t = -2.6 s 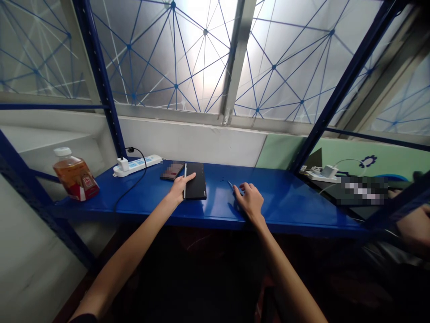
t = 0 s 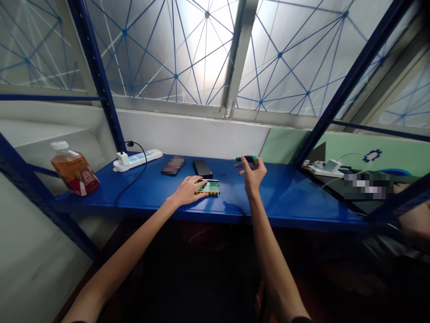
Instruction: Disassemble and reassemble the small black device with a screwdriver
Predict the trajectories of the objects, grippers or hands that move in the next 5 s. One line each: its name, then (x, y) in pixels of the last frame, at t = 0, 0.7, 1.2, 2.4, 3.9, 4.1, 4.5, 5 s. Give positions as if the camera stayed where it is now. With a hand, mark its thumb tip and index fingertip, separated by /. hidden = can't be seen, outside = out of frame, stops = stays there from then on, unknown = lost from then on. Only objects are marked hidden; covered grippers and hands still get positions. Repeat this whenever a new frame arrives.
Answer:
green and black screwdriver: (246, 160) (222, 158) stops
left hand: (208, 194)/(209, 183) (209, 194)/(209, 183) (208, 194)/(208, 183) (211, 181)/(214, 179) (217, 179)/(214, 182) stops
right hand: (243, 158)/(246, 159) (217, 158)/(219, 155) (217, 158)/(220, 155) (223, 155)/(214, 160) (214, 163)/(213, 167) stops

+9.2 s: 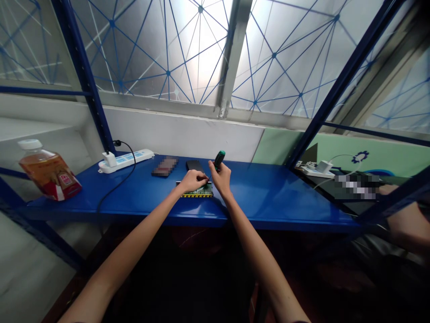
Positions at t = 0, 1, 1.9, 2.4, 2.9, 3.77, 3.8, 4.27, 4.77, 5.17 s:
green and black screwdriver: (218, 163) (246, 167) (214, 162) (204, 166) stops
left hand: (206, 180)/(209, 181) (219, 179)/(222, 180) (197, 197)/(198, 185) (199, 195)/(198, 184) (199, 195)/(198, 184) (198, 186)/(200, 186) stops
right hand: (211, 162)/(210, 168) (242, 161)/(241, 164) (208, 158)/(208, 172) (197, 164)/(203, 177) (197, 164)/(203, 177) (194, 166)/(197, 175) (193, 166)/(196, 175) (194, 167)/(196, 169) (195, 169)/(194, 171) (195, 169)/(195, 174)

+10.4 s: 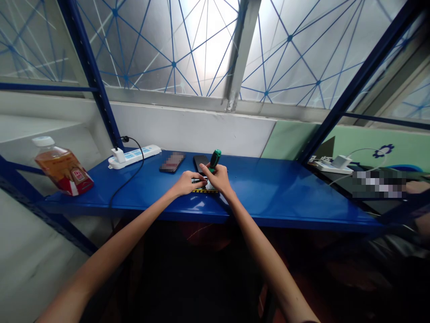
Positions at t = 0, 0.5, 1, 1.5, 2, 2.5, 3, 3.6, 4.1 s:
green and black screwdriver: (214, 163) (214, 162) (210, 160) (211, 161) (209, 160) (214, 163) (221, 161) (282, 166) (274, 165)
left hand: (208, 183)/(207, 184) (208, 184)/(209, 184) (207, 182)/(207, 183) (207, 183)/(207, 184) (207, 183)/(207, 183) (207, 182)/(206, 183) (206, 183)/(206, 182) (224, 172)/(227, 173) (227, 172)/(229, 173)
right hand: (201, 165)/(205, 175) (204, 163)/(205, 173) (203, 164)/(209, 174) (202, 165)/(206, 174) (202, 165)/(212, 176) (205, 163)/(206, 173) (211, 159)/(210, 169) (276, 158)/(272, 163) (267, 158)/(263, 165)

